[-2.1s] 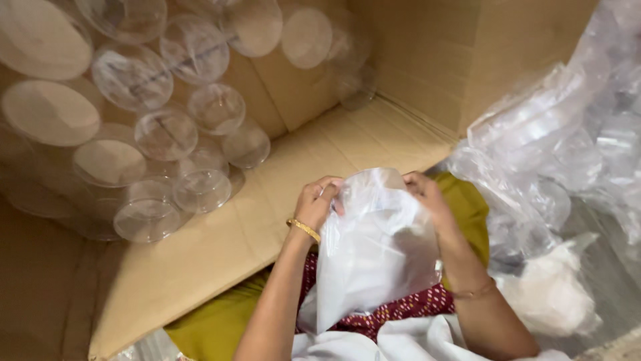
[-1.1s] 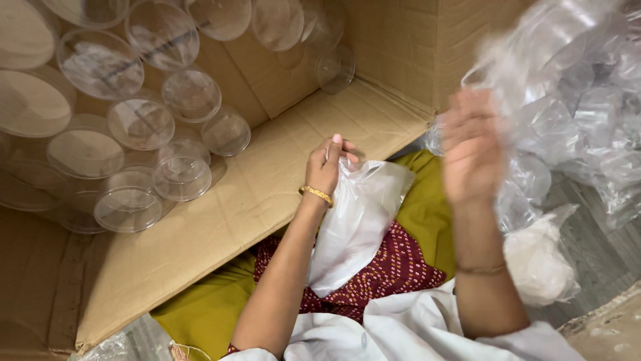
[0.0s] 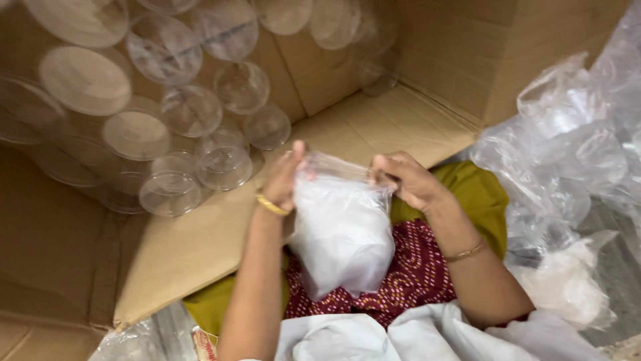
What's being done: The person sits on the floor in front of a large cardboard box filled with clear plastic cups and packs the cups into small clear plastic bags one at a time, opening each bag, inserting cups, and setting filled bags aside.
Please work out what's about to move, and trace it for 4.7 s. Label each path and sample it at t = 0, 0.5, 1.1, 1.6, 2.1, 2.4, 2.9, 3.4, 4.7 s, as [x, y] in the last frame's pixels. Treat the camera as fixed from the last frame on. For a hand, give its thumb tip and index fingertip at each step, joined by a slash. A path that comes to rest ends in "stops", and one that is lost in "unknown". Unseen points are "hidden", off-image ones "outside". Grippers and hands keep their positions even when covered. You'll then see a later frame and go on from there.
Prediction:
bundle of white plastic bags: [340, 236] [276, 237] [336, 267] [344, 264] [334, 253] [334, 273] [341, 257] [333, 254] [275, 225]
clear plastic bag: [344, 221] [298, 172] [367, 234] [363, 221] [346, 228] [369, 247] [619, 80] [563, 103] [563, 103]
clear plastic bag: hidden hidden hidden hidden hidden hidden [382, 247] [371, 241] [247, 188]
clear plastic cup: [222, 164] [222, 164] [222, 164] [222, 164] [222, 164] [222, 164] [222, 164] [222, 164] [231, 149]
left hand: [300, 142]/[303, 161] [256, 124]/[254, 122] [332, 174]/[338, 170] [332, 168]/[337, 174] [306, 187]/[310, 190] [352, 176]/[347, 183] [357, 155]/[361, 155] [348, 171]/[350, 163] [218, 154]/[214, 159]
right hand: [379, 155]/[371, 167] [296, 113]/[288, 105] [405, 167]/[394, 168] [405, 153]/[392, 151] [376, 176]/[371, 176] [405, 180]/[359, 202] outside/[601, 99] [379, 170]/[375, 166] [255, 132]/[242, 122]

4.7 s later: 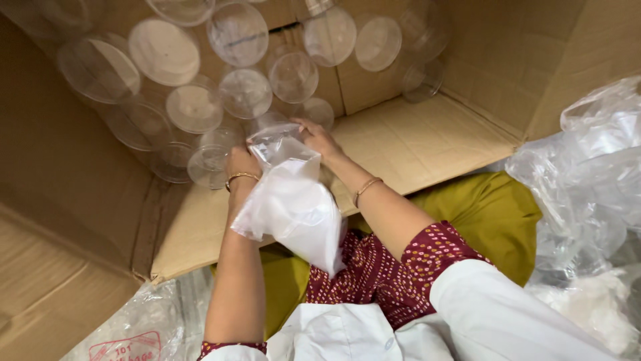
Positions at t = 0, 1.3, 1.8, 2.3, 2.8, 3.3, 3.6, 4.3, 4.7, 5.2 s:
bundle of white plastic bags: [298, 216] [237, 236] [230, 248] [247, 264] [225, 249] [191, 230] [206, 239] [203, 206] [251, 237] [292, 248]
clear plastic bag: [278, 175] [628, 137] [594, 123] stops
clear plastic cup: [212, 165] [212, 165] [235, 159] [247, 164] [299, 137] stops
clear plastic cup: hidden hidden outside outside [340, 40] [350, 124] [350, 124] hidden hidden hidden
clear plastic cup: hidden [267, 37] [267, 37] [267, 37] [267, 37] [274, 24] [283, 29] [352, 128] stops
clear plastic cup: hidden hidden hidden hidden outside outside outside [282, 49] [332, 71] [432, 109]
clear plastic cup: hidden hidden hidden [143, 129] [143, 129] [147, 132] [173, 149] [164, 86] [271, 136] [312, 88]
left hand: [256, 140]/[250, 145] [167, 183]/[156, 184] [208, 161]/[187, 158] [243, 194]/[229, 160] [148, 148]/[114, 137] [152, 125]/[114, 117] [178, 153]/[150, 133] [177, 85]/[116, 43] [262, 138]/[236, 117] [292, 139]/[286, 122]
right hand: [294, 124]/[283, 113] outside [455, 19]/outside outside [367, 73]/[350, 26] [272, 42]/outside [308, 57]/[300, 12] [281, 75]/[258, 27] [342, 112]/[326, 71] [325, 188]/[319, 156]

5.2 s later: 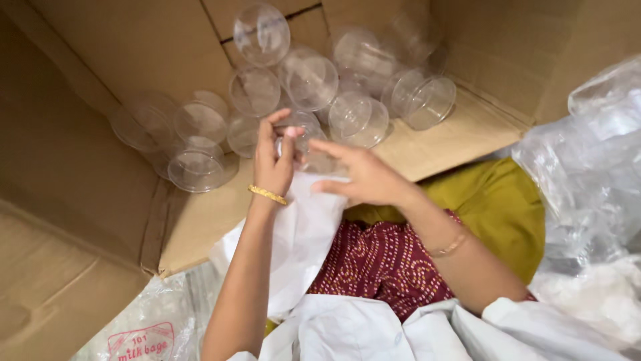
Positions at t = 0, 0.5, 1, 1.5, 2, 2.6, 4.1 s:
bundle of white plastic bags: [295, 241] [309, 229] [311, 234] [298, 249] [298, 236] [305, 261] [333, 226]
clear plastic bag: hidden [320, 210] [320, 210] [314, 225] [295, 181] [353, 209] [628, 118]
clear plastic cup: [298, 135] [298, 135] [298, 135] [298, 135] [299, 127] [367, 207] hidden
left hand: [292, 133]/[286, 116] [304, 155]/[300, 152] [311, 153]/[313, 147] [266, 150]/[275, 160] [283, 140]/[277, 136] [332, 180]/[334, 178] [325, 138]/[328, 148]
right hand: [325, 181]/[319, 149] [342, 164]/[341, 160] [335, 163]/[333, 158] [372, 146]/[371, 158] [339, 122]/[328, 126] [378, 174]/[349, 182] [417, 156]/[411, 164]

